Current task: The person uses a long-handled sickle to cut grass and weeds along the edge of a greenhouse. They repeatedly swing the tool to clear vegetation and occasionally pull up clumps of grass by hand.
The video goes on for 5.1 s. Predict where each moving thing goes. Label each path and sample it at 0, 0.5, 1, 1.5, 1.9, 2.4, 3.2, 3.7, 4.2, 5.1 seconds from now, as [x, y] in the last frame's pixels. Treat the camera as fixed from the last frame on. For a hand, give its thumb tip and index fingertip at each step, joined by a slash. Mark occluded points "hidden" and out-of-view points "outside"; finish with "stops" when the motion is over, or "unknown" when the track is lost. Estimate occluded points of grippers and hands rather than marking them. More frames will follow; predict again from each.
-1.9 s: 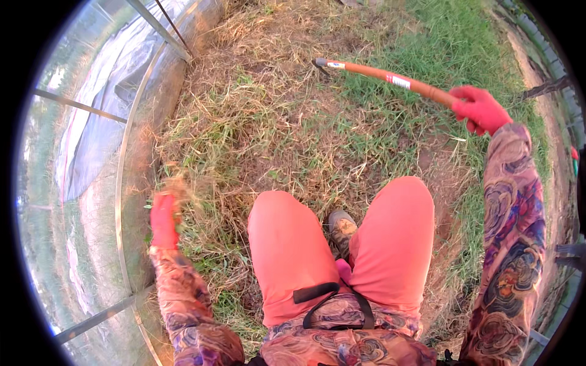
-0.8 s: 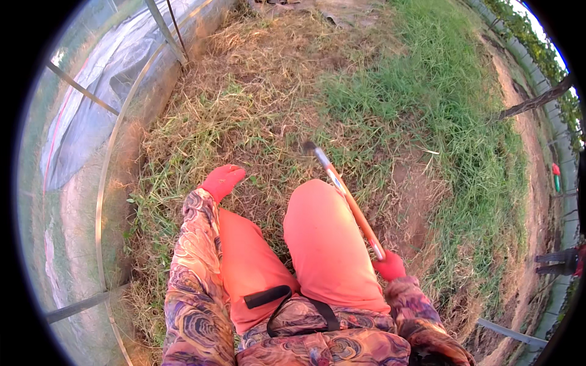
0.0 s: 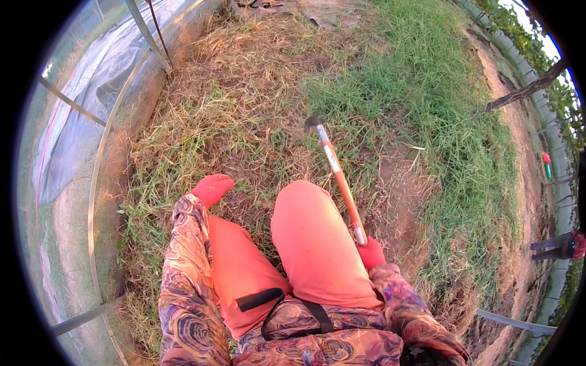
long-handled sickle with orange handle: [340, 178] [344, 164] [369, 213] [376, 246] [313, 164] [388, 217] [408, 200] [408, 184] [392, 203] [396, 198]
left hand: [232, 183]/[231, 186] [235, 177]/[235, 183] [220, 183]/[221, 184] [216, 185]/[217, 188] [224, 178]/[223, 179] [234, 179]/[233, 179] [232, 172]/[232, 174] [228, 175]/[226, 176] [227, 178]/[227, 182] [231, 178]/[232, 181]
right hand: [353, 247]/[362, 245] [352, 242]/[358, 242] [367, 290]/[369, 289] [378, 318]/[382, 311] [338, 235]/[344, 236] [375, 289]/[379, 288] [382, 261]/[385, 261] [384, 246]/[386, 248] [366, 265]/[370, 266] [369, 259]/[372, 260]

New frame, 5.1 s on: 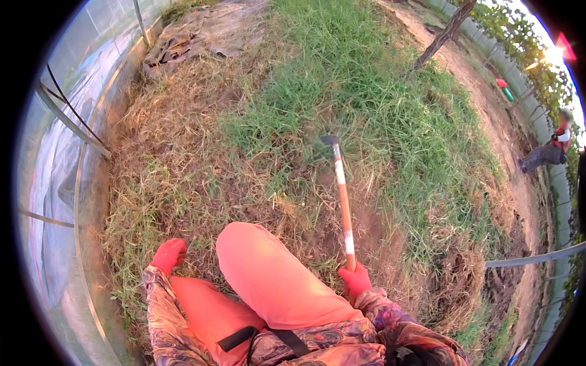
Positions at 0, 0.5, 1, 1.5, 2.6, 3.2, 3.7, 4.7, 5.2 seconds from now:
long-handled sickle with orange handle: [344, 199] [352, 156] [345, 203] [340, 201] [338, 178] [340, 173] [352, 130] [340, 200] [325, 169]
right hand: [339, 270]/[344, 268] [332, 198]/[335, 202] [341, 273]/[347, 272] [334, 267]/[339, 264] [328, 235]/[334, 236] [343, 248]/[349, 246] [336, 177]/[338, 185] [339, 273]/[343, 272] [320, 230]/[325, 231]

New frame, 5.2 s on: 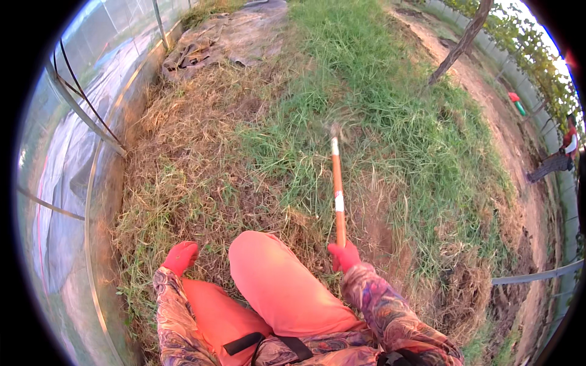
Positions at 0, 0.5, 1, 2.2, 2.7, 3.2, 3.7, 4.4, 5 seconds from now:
long-handled sickle with orange handle: [338, 183] [354, 128] [318, 204] [343, 153] [365, 143] [322, 175] [349, 151] [352, 147] [337, 214]
right hand: [331, 242]/[335, 244] [330, 169]/[334, 176] [326, 278]/[331, 279] [331, 216]/[337, 219] [348, 198]/[353, 202] [314, 236]/[318, 238] [341, 226]/[345, 226] [338, 211]/[343, 214] [332, 288]/[338, 287]

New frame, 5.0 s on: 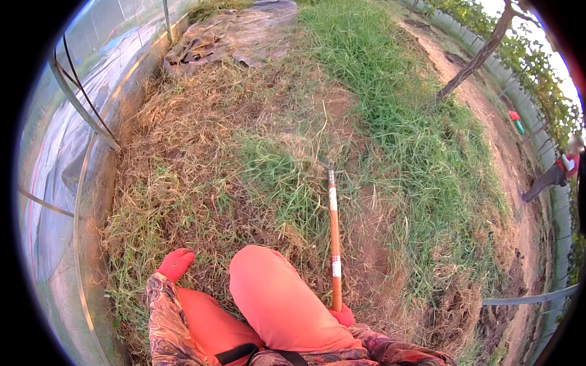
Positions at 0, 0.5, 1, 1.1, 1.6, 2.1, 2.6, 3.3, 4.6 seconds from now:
long-handled sickle with orange handle: [334, 231] [355, 160] [358, 201] [368, 185] [354, 218] [322, 230] [339, 214] [346, 227] [307, 205]
right hand: [324, 304]/[330, 303] [341, 229]/[347, 231] [340, 273]/[345, 273] [346, 257]/[351, 257] [339, 291]/[344, 291] [350, 312]/[362, 304] [335, 283]/[341, 283] [350, 294]/[359, 291] [336, 277]/[348, 268]

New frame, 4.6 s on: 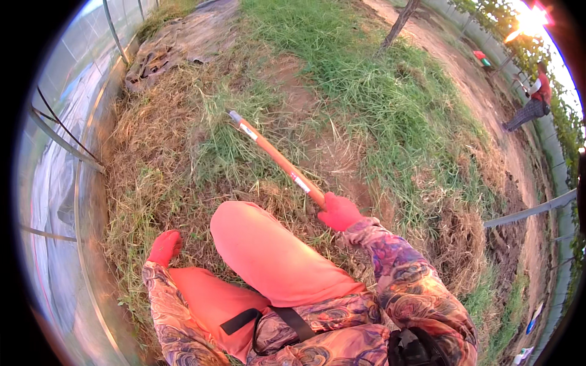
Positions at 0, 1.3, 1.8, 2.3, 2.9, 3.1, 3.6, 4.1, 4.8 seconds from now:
long-handled sickle with orange handle: [275, 156] [332, 152] [327, 192] [315, 140] [274, 149] [260, 163] [304, 142] [314, 136] [312, 166]
right hand: [320, 216]/[330, 206] [336, 223]/[341, 222] [346, 261]/[351, 258] [323, 195]/[330, 195] [298, 200]/[304, 197] [291, 221]/[298, 215] [310, 199]/[316, 198] [319, 200]/[324, 199] [326, 229]/[331, 225]

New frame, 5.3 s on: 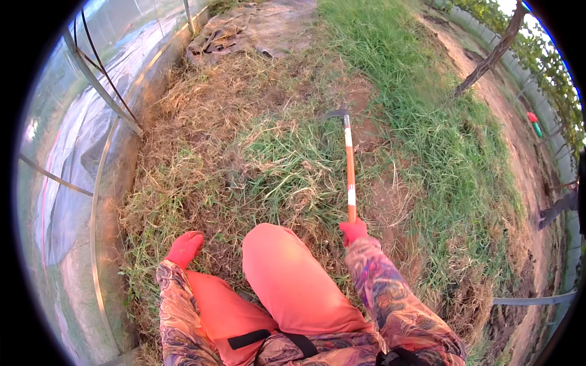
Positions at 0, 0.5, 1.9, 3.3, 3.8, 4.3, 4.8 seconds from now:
long-handled sickle with orange handle: [351, 167] [357, 162] [344, 165] [353, 217] [312, 208] [322, 153] [351, 233]
right hand: [343, 224]/[349, 224] [349, 230]/[354, 229] [338, 234]/[345, 232] [359, 294]/[366, 290] [337, 283]/[346, 274] [345, 218]/[353, 213] [361, 306]/[369, 302]

